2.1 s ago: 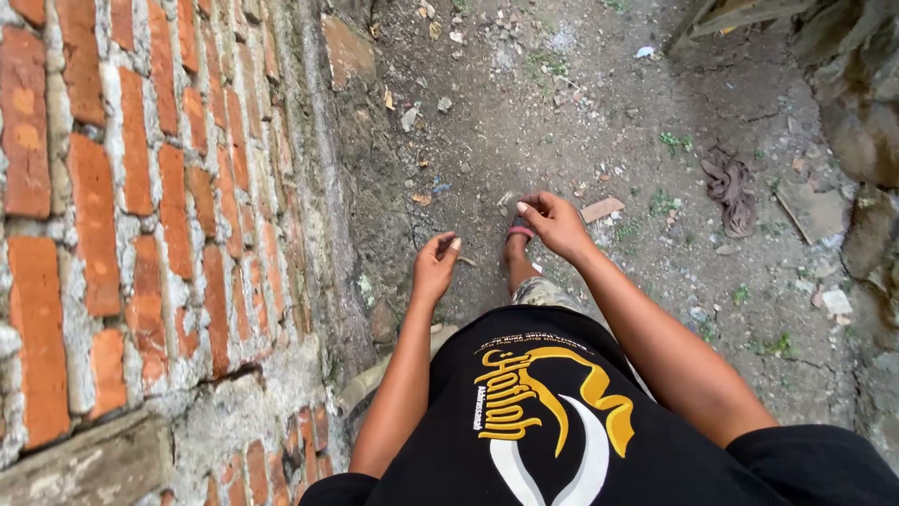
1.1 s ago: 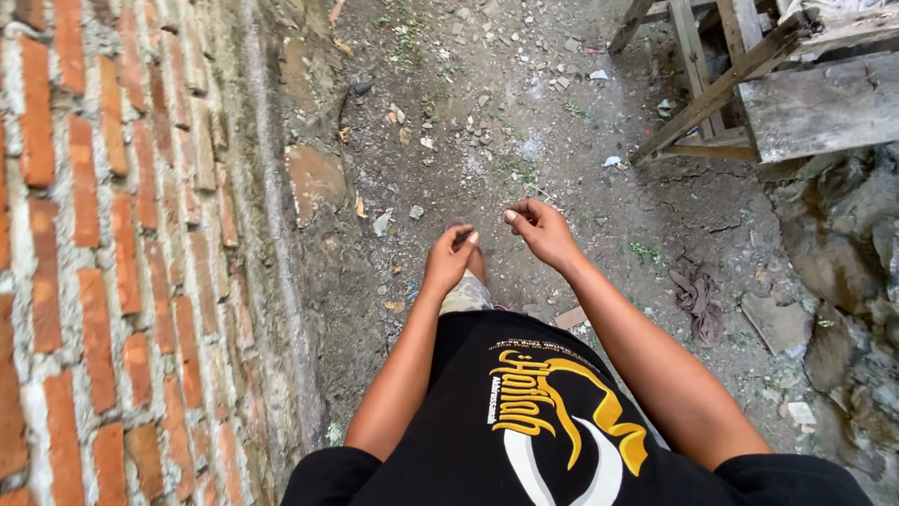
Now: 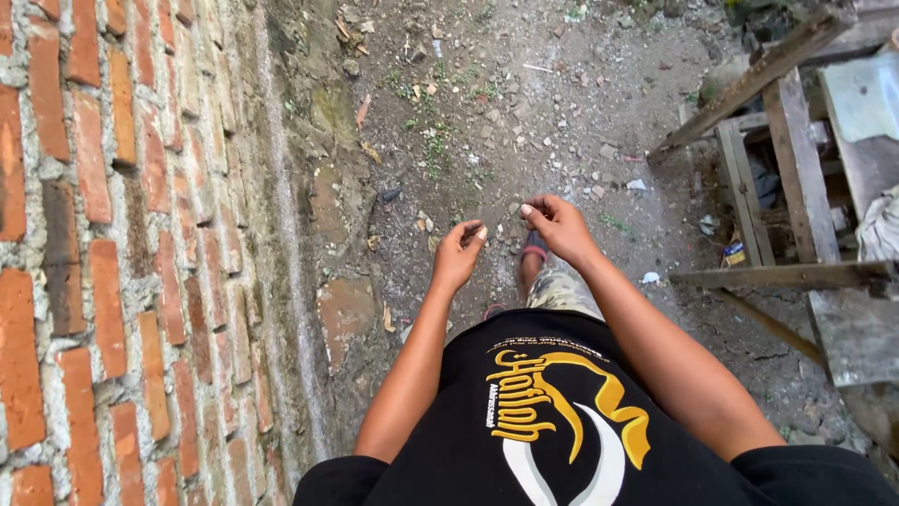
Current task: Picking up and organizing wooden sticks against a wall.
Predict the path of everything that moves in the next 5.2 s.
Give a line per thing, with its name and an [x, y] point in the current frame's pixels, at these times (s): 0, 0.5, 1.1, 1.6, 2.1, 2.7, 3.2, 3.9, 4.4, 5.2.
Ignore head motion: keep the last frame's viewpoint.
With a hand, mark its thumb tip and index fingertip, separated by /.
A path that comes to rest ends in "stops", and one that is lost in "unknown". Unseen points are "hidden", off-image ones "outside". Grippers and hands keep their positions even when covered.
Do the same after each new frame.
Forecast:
left hand: [484, 233]/[480, 224] [496, 83]/[490, 79] outside outside outside outside outside outside outside outside
right hand: [525, 211]/[524, 207] [534, 46]/[531, 52] outside outside outside outside outside outside outside outside

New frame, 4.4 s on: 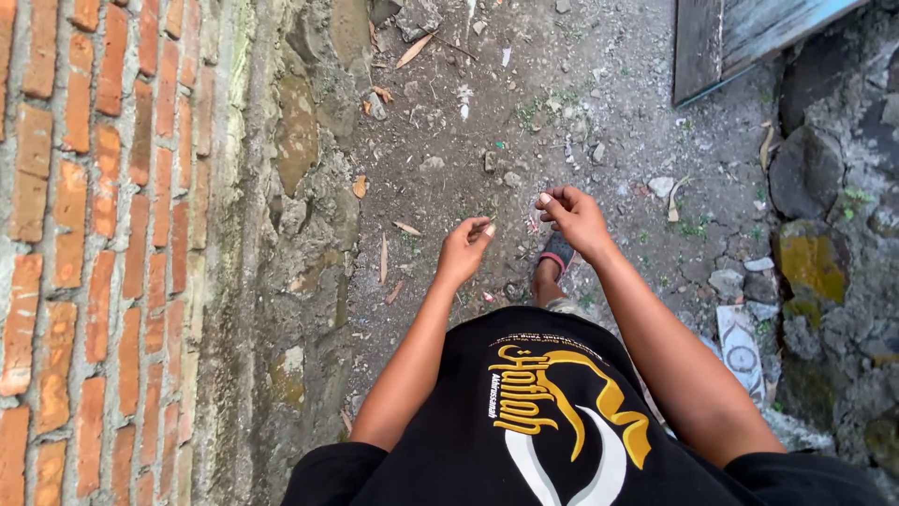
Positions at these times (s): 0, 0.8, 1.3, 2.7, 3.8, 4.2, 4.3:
left hand: [491, 230]/[488, 221] [551, 54]/[544, 52] outside outside outside outside outside
right hand: [545, 198]/[543, 198] [598, 20]/[596, 30] outside outside outside outside outside

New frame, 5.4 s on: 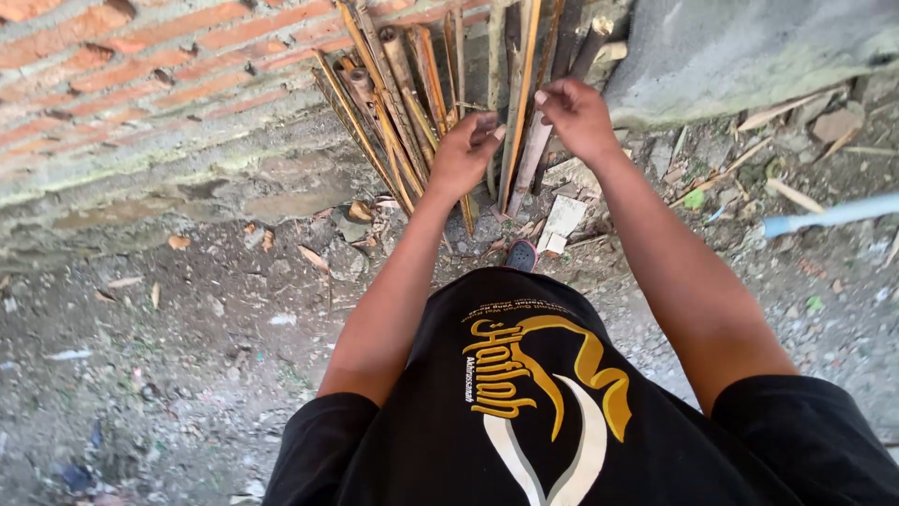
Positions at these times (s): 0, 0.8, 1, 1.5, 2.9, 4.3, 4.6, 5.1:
long yellow-orange wooden stick: [524, 87] [525, 57] [524, 59] [507, 68] [277, 176] [57, 356] [4, 363] outside
left hand: [501, 132]/[496, 117] [480, 135]/[470, 124] [483, 143]/[474, 127] [490, 150]/[479, 137] [330, 268]/[327, 265] [160, 393]/[161, 398] [131, 401]/[134, 408] [46, 413]/[54, 418]
right hand: [539, 98]/[542, 96] [515, 57]/[525, 59] [514, 60]/[518, 61] [496, 49]/[504, 46] [257, 211]/[263, 202] [2, 393]/[38, 394] outside outside

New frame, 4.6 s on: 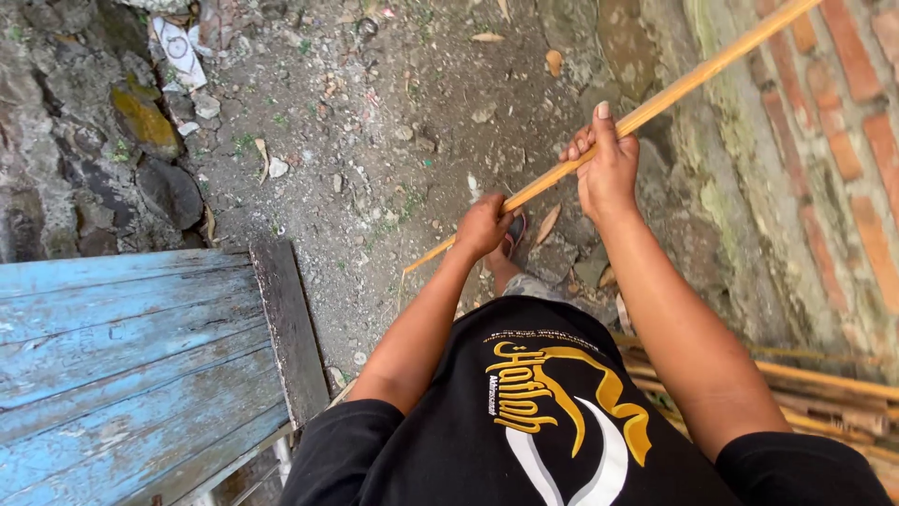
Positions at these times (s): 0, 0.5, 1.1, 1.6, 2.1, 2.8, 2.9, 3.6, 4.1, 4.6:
long yellow-orange wooden stick: [618, 129] outside outside outside outside outside outside outside outside outside
left hand: [515, 212]/[501, 208] [491, 105]/[475, 105] outside outside outside outside outside outside outside outside
right hand: [607, 108]/[596, 142] outside outside outside outside outside outside outside outside outside

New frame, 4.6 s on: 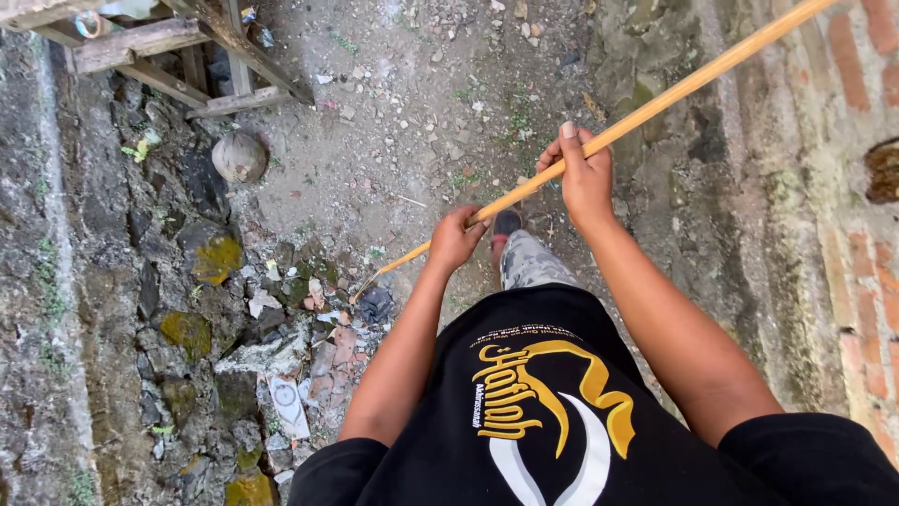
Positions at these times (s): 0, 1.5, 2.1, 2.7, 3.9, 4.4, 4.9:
long yellow-orange wooden stick: [611, 135] outside outside outside outside outside outside
left hand: [487, 223]/[480, 211] outside outside outside outside outside outside
right hand: [569, 126]/[555, 151] outside outside outside outside outside outside

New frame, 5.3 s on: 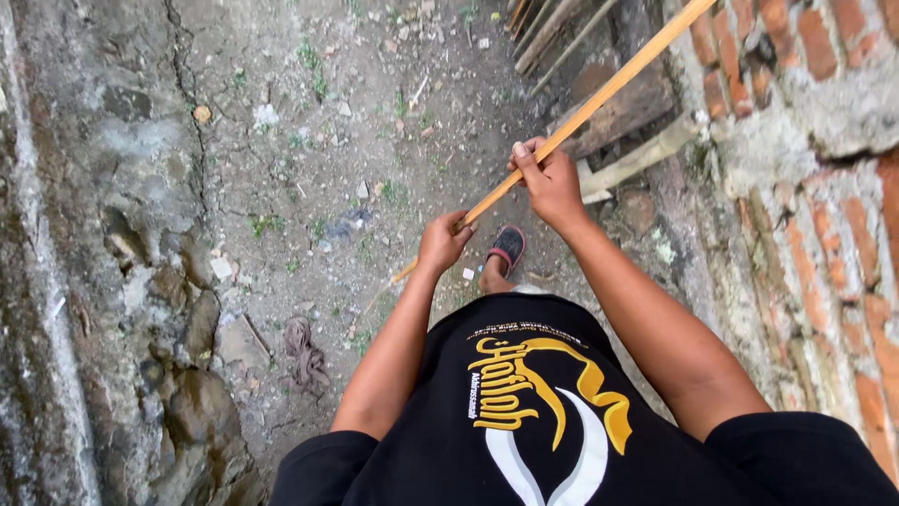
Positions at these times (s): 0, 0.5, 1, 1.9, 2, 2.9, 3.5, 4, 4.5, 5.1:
long yellow-orange wooden stick: [565, 131] [582, 3] outside outside outside outside outside outside outside outside
left hand: [475, 227]/[467, 214] [492, 117]/[484, 108] [473, 29]/[467, 19] outside outside outside outside outside outside outside
right hand: [518, 147]/[515, 162] outside/[537, 21] outside outside outside outside outside outside outside outside

